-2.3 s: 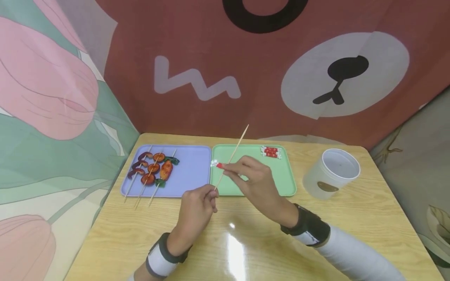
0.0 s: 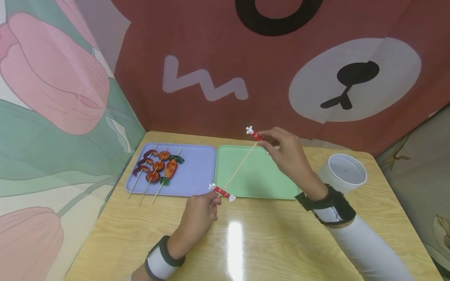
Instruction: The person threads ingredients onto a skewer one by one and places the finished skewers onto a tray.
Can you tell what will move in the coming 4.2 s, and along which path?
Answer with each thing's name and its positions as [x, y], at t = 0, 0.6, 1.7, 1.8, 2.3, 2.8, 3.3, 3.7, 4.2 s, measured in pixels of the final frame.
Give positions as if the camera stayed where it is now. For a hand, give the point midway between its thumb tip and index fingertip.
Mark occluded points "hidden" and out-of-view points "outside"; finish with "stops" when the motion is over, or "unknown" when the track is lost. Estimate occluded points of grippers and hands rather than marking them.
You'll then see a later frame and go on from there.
wooden skewer: [238, 168] [239, 167] [232, 157] [232, 157] [229, 155] [224, 161] [224, 167] [227, 167] [234, 168]
red and white toy food piece: [222, 192] [225, 192] [220, 184] [219, 184] [218, 181] [212, 185] [211, 191] [214, 192] [218, 192]
red and white toy food piece: [259, 139] [253, 144] [226, 169] [225, 169] [219, 171] [215, 177] [215, 183] [217, 184] [223, 184]
red and white toy food piece: [275, 154] [275, 154] [275, 154] [275, 154] [275, 154] [274, 154] [274, 154] [273, 158] [264, 137]
left hand: [221, 203] [223, 202] [221, 194] [220, 193] [220, 190] [213, 195] [211, 202] [213, 203] [217, 202]
right hand: [260, 141] [252, 147] [227, 172] [226, 172] [222, 174] [260, 149] [279, 155] [279, 156] [266, 137]

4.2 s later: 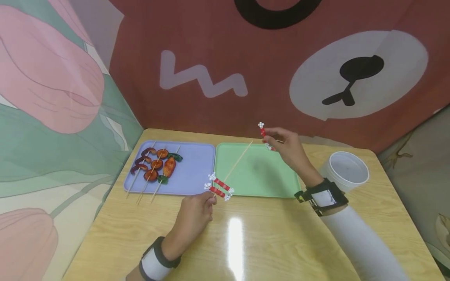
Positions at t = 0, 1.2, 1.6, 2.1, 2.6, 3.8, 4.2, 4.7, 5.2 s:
wooden skewer: [233, 167] [235, 168] [236, 166] [233, 166] [234, 162] [218, 174] [220, 175] [232, 173] [230, 172]
red and white toy food piece: [217, 192] [218, 191] [219, 190] [219, 189] [220, 187] [203, 197] [205, 197] [214, 197] [213, 196]
red and white toy food piece: [222, 184] [223, 184] [224, 183] [223, 181] [223, 178] [207, 189] [209, 189] [219, 190] [217, 188]
red and white toy food piece: [264, 136] [257, 141] [254, 144] [234, 163] [228, 168] [212, 182] [215, 183] [225, 183] [224, 182]
red and white toy food piece: [276, 150] [276, 150] [276, 150] [276, 150] [276, 150] [277, 151] [277, 149] [257, 141] [254, 141]
left hand: [216, 203] [218, 201] [219, 200] [220, 199] [220, 195] [201, 205] [203, 207] [213, 205] [210, 205]
right hand: [266, 136] [259, 140] [254, 143] [237, 161] [230, 169] [278, 151] [278, 150] [258, 141] [255, 143]

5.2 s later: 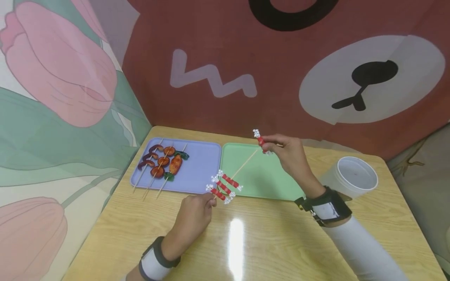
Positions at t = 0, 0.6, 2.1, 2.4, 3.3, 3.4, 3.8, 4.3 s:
wooden skewer: [237, 172] [239, 170] [234, 171] [234, 171] [237, 173] [236, 173] [236, 172] [224, 174]
red and white toy food piece: [219, 194] [222, 192] [219, 191] [218, 190] [219, 193] [219, 194] [222, 191] [211, 186]
red and white toy food piece: [224, 187] [227, 185] [224, 184] [224, 183] [223, 187] [224, 188] [226, 184] [216, 180]
red and white toy food piece: [231, 181] [233, 178] [230, 177] [230, 177] [230, 181] [231, 182] [231, 177] [221, 173]
red and white toy food piece: [262, 142] [263, 142] [243, 158] [244, 159] [245, 164] [244, 164] [235, 171] [226, 168]
left hand: [216, 203] [220, 201] [215, 200] [215, 199] [215, 204] [215, 205] [218, 201] [210, 195]
right hand: [263, 144] [264, 144] [245, 160] [244, 160] [244, 167] [241, 168] [235, 172] [237, 169]

